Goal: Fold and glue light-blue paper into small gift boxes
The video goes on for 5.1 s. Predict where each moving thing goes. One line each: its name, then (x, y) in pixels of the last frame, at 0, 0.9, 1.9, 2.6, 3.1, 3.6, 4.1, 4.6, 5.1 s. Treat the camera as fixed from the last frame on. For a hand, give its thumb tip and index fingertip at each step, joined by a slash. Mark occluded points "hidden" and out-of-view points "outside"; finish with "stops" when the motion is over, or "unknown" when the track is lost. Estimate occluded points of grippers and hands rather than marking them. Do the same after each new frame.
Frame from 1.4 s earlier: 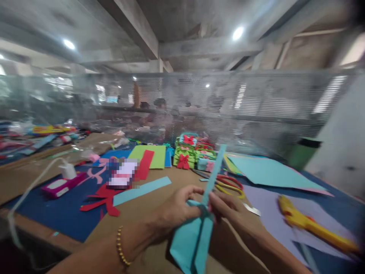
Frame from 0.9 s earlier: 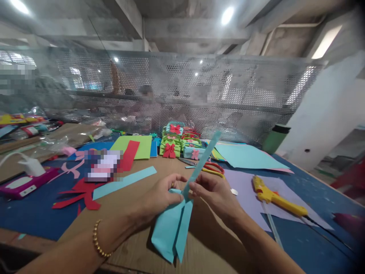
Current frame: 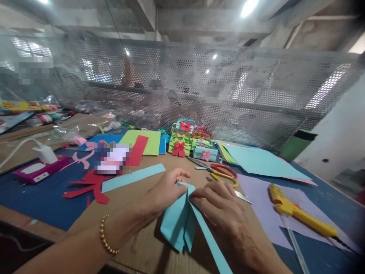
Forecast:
light-blue folded paper box: (179, 218) (179, 214) (176, 191) (183, 190) (182, 187) (186, 196) (194, 206) (195, 227) (201, 196)
left hand: (187, 189)/(190, 178) (182, 187)/(187, 174) (186, 166)/(181, 156) (189, 167)/(180, 157) (187, 165)/(178, 157) (192, 184)/(187, 175) (195, 197)/(191, 188) (199, 222)/(196, 219) (204, 189)/(197, 189)
right hand: (199, 203)/(191, 211) (194, 208)/(186, 205) (207, 190)/(199, 175) (194, 196)/(191, 200) (186, 198)/(186, 200) (192, 206)/(190, 204) (213, 214)/(209, 212) (214, 222)/(212, 220) (223, 183)/(212, 183)

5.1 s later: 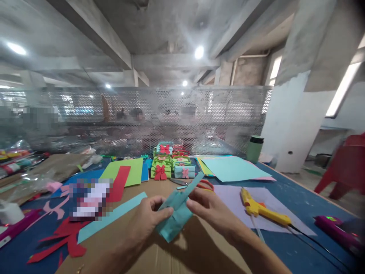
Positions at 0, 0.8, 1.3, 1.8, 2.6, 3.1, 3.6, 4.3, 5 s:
light-blue folded paper box: (174, 217) (180, 223) (176, 226) (178, 217) (177, 206) (179, 206) (175, 211) (171, 203) (159, 199)
scissors with red and yellow handles: (200, 185) (200, 185) (200, 185) (200, 185) (200, 185) (200, 185) (200, 185) (199, 192) (207, 183)
left hand: (176, 209)/(174, 210) (171, 215)/(178, 208) (172, 214)/(174, 218) (175, 215)/(176, 223) (172, 212)/(178, 217) (174, 213)/(183, 215) (167, 214)/(167, 210) (167, 201)/(171, 206) (158, 191)/(157, 199)
right hand: (186, 200)/(182, 202) (185, 210)/(183, 217) (183, 211)/(186, 223) (181, 214)/(176, 210) (186, 211)/(179, 208) (186, 210)/(179, 207) (207, 211)/(204, 209) (201, 188)/(202, 190) (200, 184)/(197, 176)

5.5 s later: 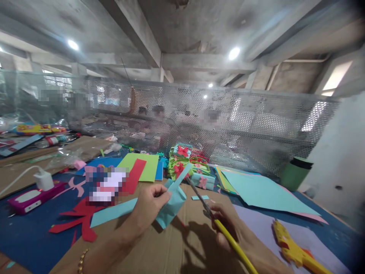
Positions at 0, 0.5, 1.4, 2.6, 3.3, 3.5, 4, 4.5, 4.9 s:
light-blue folded paper box: (171, 204) (175, 214) (172, 219) (178, 213) (183, 231) (182, 238) outside outside (197, 269)
scissors with red and yellow handles: (220, 225) (216, 235) (214, 236) (227, 209) (244, 228) (246, 230) (257, 235) stops
left hand: (172, 193)/(168, 200) (177, 202)/(174, 210) (175, 204)/(172, 211) (179, 203)/(178, 212) (188, 220)/(186, 224) (191, 227)/(188, 231) outside outside/(209, 255) (198, 242)/(203, 239)
right hand: (214, 231)/(204, 211) (205, 245)/(198, 226) (203, 243)/(195, 228) (219, 204)/(220, 201) (245, 225)/(251, 232) (244, 219)/(246, 221) (201, 266)/(192, 270) outside (207, 255)/(197, 263)

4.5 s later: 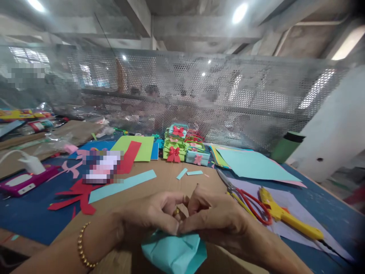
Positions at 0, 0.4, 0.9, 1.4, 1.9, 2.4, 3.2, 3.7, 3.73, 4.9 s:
light-blue folded paper box: (174, 252) (189, 229) (186, 211) (185, 210) (190, 201) (204, 200) (199, 200) (196, 200) (196, 199) (193, 192)
left hand: (184, 241)/(201, 217) (191, 207)/(196, 205) (192, 207)/(195, 202) (193, 206)/(198, 197) (190, 200)/(188, 182) (207, 199)/(212, 186) (191, 195)/(200, 193) (189, 196)/(199, 190) (190, 196)/(200, 189) (200, 193)/(205, 184)
right hand: (191, 237)/(177, 234) (198, 217)/(189, 224) (200, 204)/(193, 210) (199, 202)/(192, 212) (204, 198)/(198, 205) (217, 194)/(207, 197) (210, 201)/(200, 198) (211, 201)/(196, 198) (212, 201)/(197, 197) (206, 199)/(196, 200)

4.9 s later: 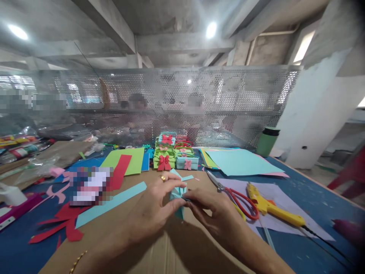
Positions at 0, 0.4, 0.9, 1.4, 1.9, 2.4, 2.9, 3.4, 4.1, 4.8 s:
light-blue folded paper box: (177, 199) (179, 199) (178, 200) (178, 200) (177, 200) (178, 201) (178, 203) (180, 204) (179, 207) (180, 208)
left hand: (184, 198)/(188, 189) (184, 198)/(188, 187) (181, 200)/(188, 189) (181, 201)/(188, 189) (182, 202)/(190, 190) (183, 203)/(190, 191) (184, 206)/(192, 193) (184, 207)/(192, 194) (187, 208)/(196, 197) (188, 209)/(196, 200)
right hand: (190, 203)/(181, 205) (188, 204)/(182, 208) (191, 206)/(179, 208) (193, 208)/(179, 208) (191, 208)/(178, 208) (194, 210)/(180, 212) (189, 207)/(182, 214) (190, 208)/(184, 217) (191, 209)/(183, 216) (192, 210)/(187, 220)

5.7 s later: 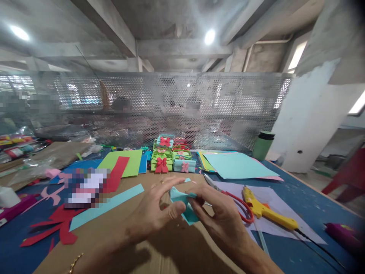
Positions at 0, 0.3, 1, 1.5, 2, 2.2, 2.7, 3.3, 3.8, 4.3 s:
light-blue folded paper box: (185, 205) (184, 207) (178, 197) (180, 203) (182, 208) (182, 209) (183, 206) (183, 205) (184, 209) (180, 210)
left hand: (187, 205)/(188, 181) (184, 223)/(190, 190) (181, 206)/(188, 198) (177, 202)/(188, 189) (183, 208)/(196, 185) (178, 202)/(193, 186) (175, 199)/(189, 184) (177, 202)/(192, 185) (175, 203)/(192, 189) (171, 213)/(194, 194)
right hand: (192, 199)/(185, 201) (189, 200)/(182, 201) (196, 194)/(194, 198) (195, 198)/(191, 201) (190, 200)/(196, 214) (189, 201)/(190, 211) (185, 203)/(184, 213) (185, 209)/(187, 212) (183, 212)/(180, 210) (187, 205)/(184, 212)

